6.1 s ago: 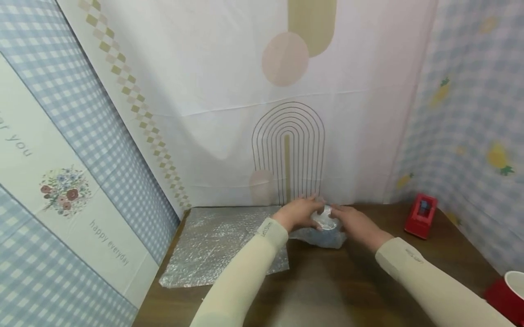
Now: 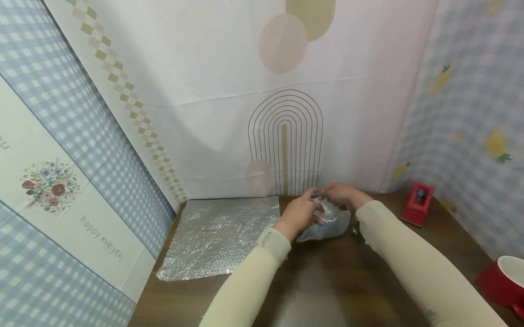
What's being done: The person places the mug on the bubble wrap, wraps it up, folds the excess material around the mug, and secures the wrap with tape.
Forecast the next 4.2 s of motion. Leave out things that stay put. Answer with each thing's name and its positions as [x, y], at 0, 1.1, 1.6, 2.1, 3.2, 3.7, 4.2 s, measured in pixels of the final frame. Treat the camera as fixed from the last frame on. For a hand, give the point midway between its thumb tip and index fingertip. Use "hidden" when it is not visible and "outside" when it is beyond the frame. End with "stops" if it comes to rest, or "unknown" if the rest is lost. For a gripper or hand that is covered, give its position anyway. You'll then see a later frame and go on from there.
right hand: [323, 197] [330, 202] [333, 182] [329, 201] [338, 218] [339, 220] [340, 223]

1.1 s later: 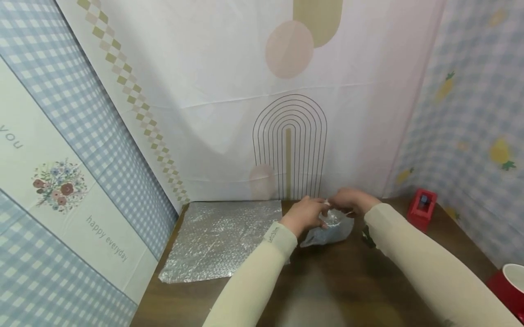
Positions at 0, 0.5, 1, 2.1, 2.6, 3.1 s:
right hand: [333, 207] [336, 187] [332, 206] [341, 223] [341, 225] [343, 229]

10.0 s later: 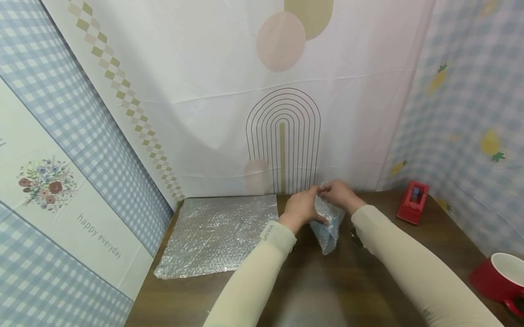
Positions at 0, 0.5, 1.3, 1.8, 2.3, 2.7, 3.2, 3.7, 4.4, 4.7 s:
left hand: [325, 206] [326, 206] [325, 207] [325, 208] [325, 209] [325, 210] [324, 212] [325, 210] [259, 212] [227, 219]
right hand: [321, 193] [321, 195] [327, 194] [329, 204] [330, 208] [332, 215] [334, 217] [329, 202] [318, 207] [327, 204]

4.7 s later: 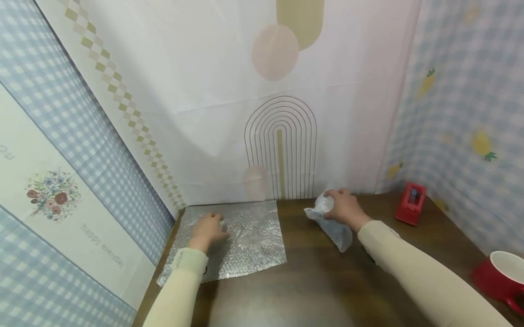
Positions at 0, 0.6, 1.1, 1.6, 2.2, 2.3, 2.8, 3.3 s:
bubble-wrapped mug: [331, 222] [355, 208] [363, 201] [369, 195] stops
bubble wrap sheet: [228, 240] [231, 239] [231, 239] [232, 239] [237, 241] [242, 242] [271, 239] [287, 236]
left hand: [228, 224] [216, 241] [216, 240] [216, 240] [223, 242] [227, 243] [255, 240] [272, 236]
right hand: [326, 206] [351, 198] [363, 190] [347, 188] [317, 225] [315, 227] [313, 234] [321, 235]

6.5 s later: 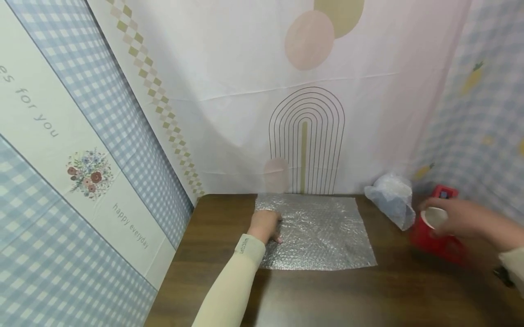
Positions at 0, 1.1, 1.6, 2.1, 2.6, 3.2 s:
left hand: [283, 231] [283, 231] [283, 228] [273, 229] stops

